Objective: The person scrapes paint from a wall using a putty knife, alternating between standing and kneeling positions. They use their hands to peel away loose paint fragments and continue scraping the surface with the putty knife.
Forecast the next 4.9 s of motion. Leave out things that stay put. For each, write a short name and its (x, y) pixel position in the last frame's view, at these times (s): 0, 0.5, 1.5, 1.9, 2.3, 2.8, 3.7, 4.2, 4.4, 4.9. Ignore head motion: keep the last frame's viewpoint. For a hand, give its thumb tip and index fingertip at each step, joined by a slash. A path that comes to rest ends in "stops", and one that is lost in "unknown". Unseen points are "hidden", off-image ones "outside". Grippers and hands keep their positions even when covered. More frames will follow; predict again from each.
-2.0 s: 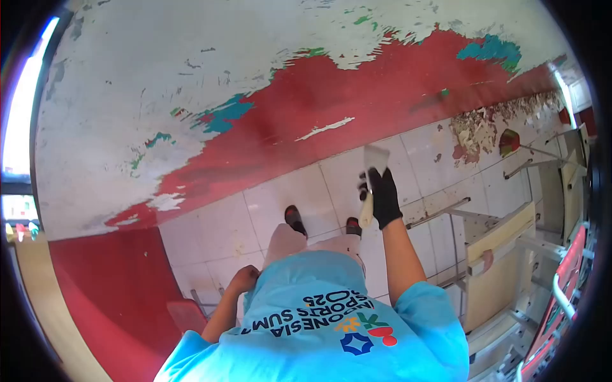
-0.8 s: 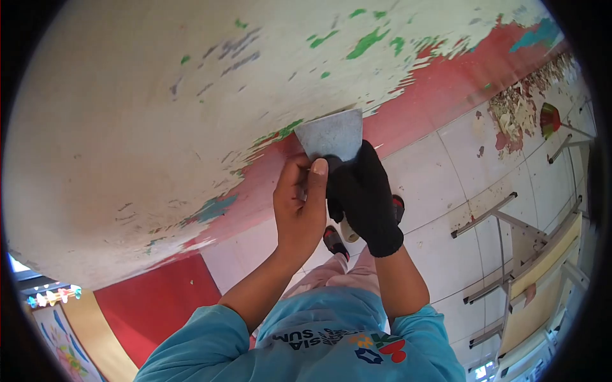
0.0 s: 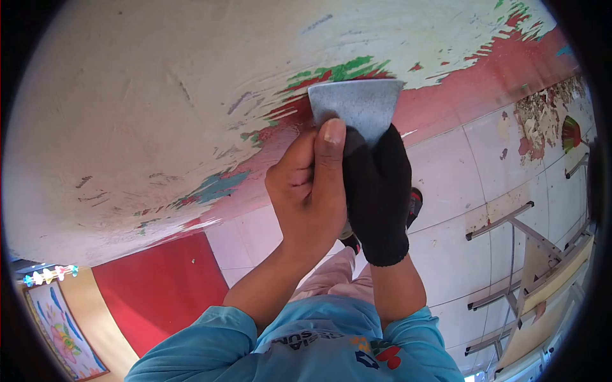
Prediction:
metal putty knife with cream handle: (358, 138) (350, 131) (340, 129) (345, 121) (353, 127) (351, 138) (363, 127) (361, 126) (359, 128) (353, 124)
left hand: (334, 118)/(338, 164) (324, 122)/(334, 146) (312, 121)/(320, 164) (317, 120)/(346, 138) (327, 116)/(345, 140) (333, 128)/(341, 161) (331, 113)/(351, 141) (336, 115)/(349, 158) (336, 115)/(354, 150) (329, 120)/(351, 143)
right hand: (346, 139)/(344, 126) (339, 122)/(344, 124) (330, 131)/(336, 129) (342, 123)/(343, 118) (348, 112)/(343, 125) (345, 129)/(341, 138) (359, 115)/(356, 123) (353, 115)/(352, 120) (349, 118)/(351, 121) (350, 121)/(356, 137)

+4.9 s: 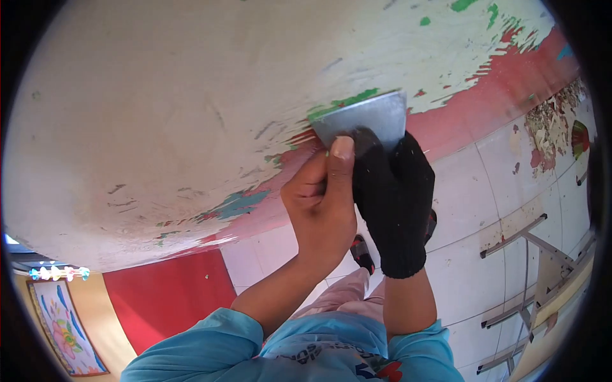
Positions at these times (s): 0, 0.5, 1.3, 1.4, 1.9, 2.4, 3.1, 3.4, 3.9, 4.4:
metal putty knife with cream handle: (365, 148) (356, 139) (368, 179) (370, 179) (379, 184) (382, 180) (430, 231) (427, 237) (379, 273) (341, 280)
left hand: (343, 145)/(363, 165) (319, 134)/(351, 156) (337, 155)/(357, 157) (337, 155)/(355, 155) (360, 162)/(383, 163) (359, 158)/(383, 160) (362, 318)/(358, 307) (360, 316)/(363, 308) (315, 324)/(318, 316) (340, 353)/(343, 345)
right hand: (362, 146)/(368, 159) (360, 139)/(359, 138) (363, 198)/(358, 197) (369, 195)/(360, 196) (376, 218)/(368, 211) (376, 208)/(376, 204) (422, 248)/(415, 244) (420, 254)/(416, 255) (370, 289)/(370, 277) (335, 296)/(338, 287)

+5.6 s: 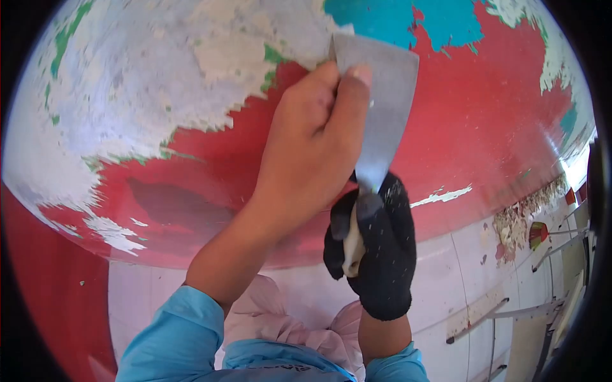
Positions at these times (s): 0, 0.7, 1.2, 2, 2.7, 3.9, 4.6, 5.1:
metal putty knife with cream handle: (371, 158) (365, 156) (361, 169) (364, 156) (355, 165) (371, 167) (386, 147) (388, 155)
left hand: (367, 74)/(376, 89) (373, 58)/(382, 90) (369, 84)/(376, 107) (368, 69)/(379, 96) (364, 71)/(373, 98) (379, 58)/(387, 94) (392, 63)/(400, 94) (389, 66)/(398, 95)
right hand: (361, 204)/(349, 186) (360, 194)/(346, 192) (361, 196)/(346, 195) (363, 193)/(347, 203) (359, 195)/(341, 202) (387, 203)/(360, 174) (403, 194)/(380, 166) (404, 195)/(379, 167)

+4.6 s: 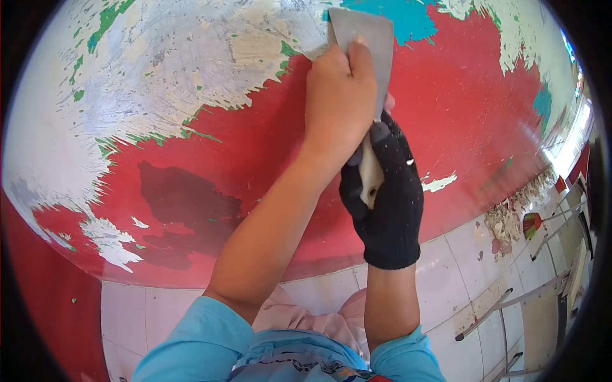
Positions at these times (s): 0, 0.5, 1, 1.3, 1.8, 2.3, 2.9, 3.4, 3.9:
metal putty knife with cream handle: (370, 112) (373, 117) (378, 121) (377, 120) (372, 124) (369, 107) (362, 108) (362, 122) (363, 119)
left hand: (367, 53)/(376, 78) (365, 54)/(375, 77) (366, 61)/(379, 87) (365, 61)/(377, 89) (365, 64)/(376, 91) (360, 43)/(371, 70) (353, 45)/(365, 70) (353, 59)/(366, 81) (352, 51)/(366, 72)
right hand: (389, 139)/(368, 126) (389, 141)/(367, 128) (394, 143)/(371, 133) (393, 144)/(373, 133) (386, 151)/(364, 140) (384, 148)/(362, 138) (378, 140)/(353, 127) (377, 143)/(349, 138) (380, 135)/(357, 139)

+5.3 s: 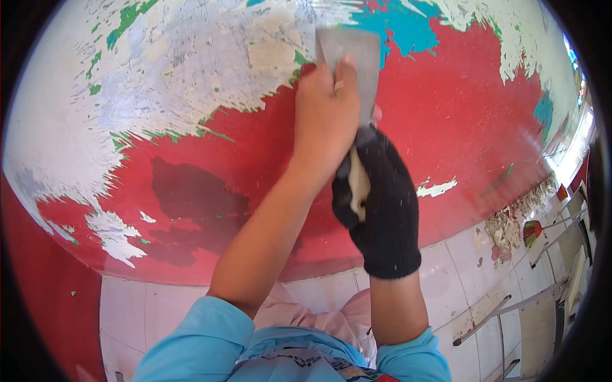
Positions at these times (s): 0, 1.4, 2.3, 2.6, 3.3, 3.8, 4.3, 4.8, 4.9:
metal putty knife with cream handle: (358, 122) (325, 149) (280, 94) (276, 105) (273, 103) (275, 95) (276, 75) (281, 84) (280, 76)
left hand: (352, 66)/(363, 91) (314, 88)/(331, 108) (264, 21)/(288, 50) (267, 31)/(287, 57) (266, 33)/(287, 59) (265, 32)/(287, 58) (265, 16)/(288, 43) (270, 31)/(291, 50) (270, 24)/(290, 40)
right hand: (375, 139)/(359, 148) (336, 165)/(320, 171) (291, 107)/(276, 121) (284, 114)/(270, 131) (282, 111)/(273, 139) (285, 106)/(268, 123) (286, 88)/(273, 111) (287, 114)/(290, 87) (285, 111)/(288, 83)

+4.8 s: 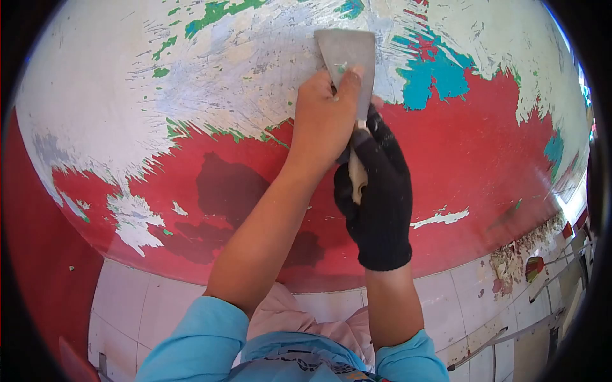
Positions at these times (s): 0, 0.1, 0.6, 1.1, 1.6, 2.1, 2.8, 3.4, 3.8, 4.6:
metal putty knife with cream handle: (356, 113) (357, 106) (361, 92) (363, 113) (371, 119) (370, 125) (390, 109) (408, 97) (397, 88) (399, 104)
left hand: (353, 67)/(363, 85) (352, 61)/(363, 76) (357, 45)/(367, 60) (364, 54)/(371, 69) (369, 66)/(378, 81) (366, 67)/(371, 84) (376, 67)/(391, 84) (380, 57)/(396, 76) (371, 54)/(390, 73) (375, 60)/(394, 78)
right hand: (363, 138)/(361, 116) (365, 136)/(363, 113) (370, 114)/(363, 95) (383, 125)/(369, 102) (393, 140)/(375, 123) (383, 137)/(368, 123) (410, 129)/(395, 122) (422, 105)/(409, 103) (422, 104)/(409, 106) (418, 117)/(402, 117)

